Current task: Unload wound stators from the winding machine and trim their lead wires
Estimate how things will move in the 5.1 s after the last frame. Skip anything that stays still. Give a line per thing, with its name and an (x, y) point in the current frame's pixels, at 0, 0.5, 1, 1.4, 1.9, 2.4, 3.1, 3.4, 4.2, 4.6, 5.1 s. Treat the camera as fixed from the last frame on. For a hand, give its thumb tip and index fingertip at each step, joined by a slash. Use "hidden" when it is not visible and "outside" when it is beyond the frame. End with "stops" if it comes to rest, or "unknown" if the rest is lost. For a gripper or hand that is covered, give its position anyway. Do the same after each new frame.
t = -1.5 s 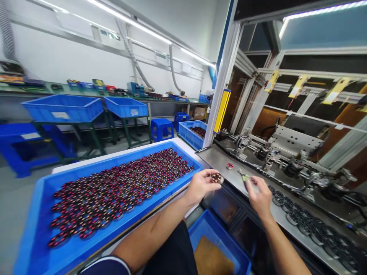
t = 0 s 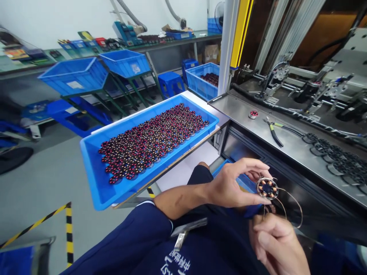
copper-wound stator: (267, 189) (270, 200) (271, 195) (271, 201) (265, 203) (264, 202) (265, 199) (265, 202) (267, 202) (275, 211) (281, 213)
left hand: (271, 211)/(270, 172) (273, 229)/(276, 182) (281, 219)/(282, 186) (275, 216)/(281, 190) (273, 217)/(279, 195) (269, 215)/(277, 195) (272, 218)/(277, 193) (271, 217)/(280, 196) (269, 218)/(282, 198) (282, 247)/(290, 211) (293, 253)/(297, 211)
right hand: (258, 230)/(253, 230) (282, 211)/(282, 235) (266, 212)/(265, 220) (280, 213)/(280, 215) (277, 208)/(277, 210) (276, 207)/(280, 206) (275, 211)/(276, 214) (279, 214)/(280, 218) (272, 221)/(275, 223) (275, 227)/(293, 214) (291, 229)/(290, 236)

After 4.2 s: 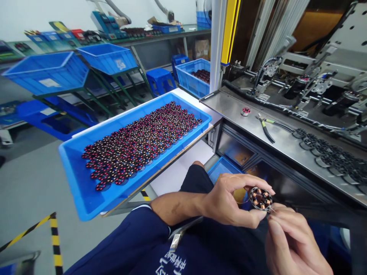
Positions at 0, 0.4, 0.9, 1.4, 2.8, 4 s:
copper-wound stator: (261, 199) (268, 208) (275, 209) (279, 213) (282, 212) (288, 222)
left hand: (263, 216)/(275, 195) (275, 243)/(283, 207) (287, 249)/(289, 206) (292, 254)/(285, 195) (288, 252)/(277, 209) (285, 222)/(285, 212)
right hand: (266, 218)/(268, 220) (269, 223)/(286, 211) (284, 224)/(283, 231) (293, 218)/(291, 221) (294, 218)/(290, 223) (298, 238)/(297, 239)

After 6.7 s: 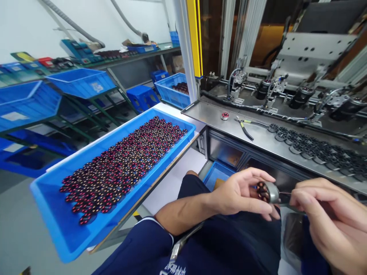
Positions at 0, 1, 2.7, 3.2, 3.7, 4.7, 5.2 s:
copper-wound stator: (267, 192) (266, 187) (261, 208) (249, 203) (210, 175) (202, 168) (229, 176)
green and black wire cutters: (244, 125) (244, 125) (244, 125) (244, 125) (244, 125) (265, 116) (247, 209)
left hand: (271, 213)/(274, 185) (268, 207)/(259, 184) (259, 219)/(287, 207) (256, 217)/(264, 204) (215, 191)/(219, 171) (205, 172)/(208, 162) (235, 187)/(234, 169)
right hand: (293, 195)/(294, 202) (282, 196)/(260, 196) (277, 221)/(279, 228) (272, 225)/(275, 210) (261, 155)/(269, 149) (267, 127)/(260, 125) (242, 226)/(242, 202)

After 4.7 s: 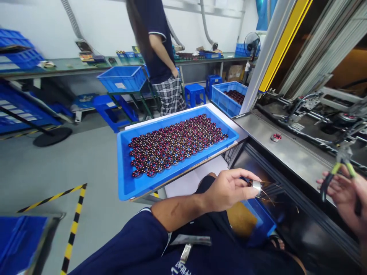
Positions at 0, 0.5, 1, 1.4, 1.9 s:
copper-wound stator: (255, 186) (284, 211) (282, 215) (283, 219) (284, 221)
green and black wire cutters: (343, 160) (290, 258) (289, 254) (292, 257) (289, 252)
left hand: (262, 194)/(261, 183) (293, 229)/(290, 206) (294, 235)/(290, 211) (296, 234)/(290, 216) (291, 231)/(291, 222)
right hand: (343, 175)/(327, 167) (273, 272)/(283, 246) (274, 264)/(287, 241) (279, 268)/(295, 245) (278, 264)/(296, 244)

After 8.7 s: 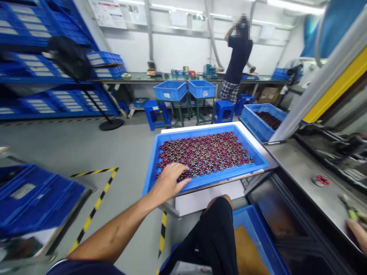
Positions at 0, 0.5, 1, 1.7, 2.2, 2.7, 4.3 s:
red-wound stator: (321, 181) (321, 181) (321, 181) (334, 187) outside outside outside
green and black wire cutters: hidden (356, 216) (356, 217) outside (363, 223) stops

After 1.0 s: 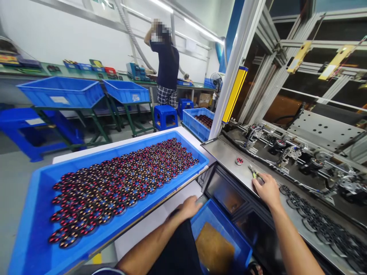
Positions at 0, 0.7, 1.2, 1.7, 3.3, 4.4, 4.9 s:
red-wound stator: (239, 161) (243, 161) (242, 229) (252, 243) outside hidden (264, 269)
left hand: (211, 200)/(210, 194) (258, 170)/(256, 160) outside/(245, 220) outside/(256, 230) outside/(272, 256) unknown

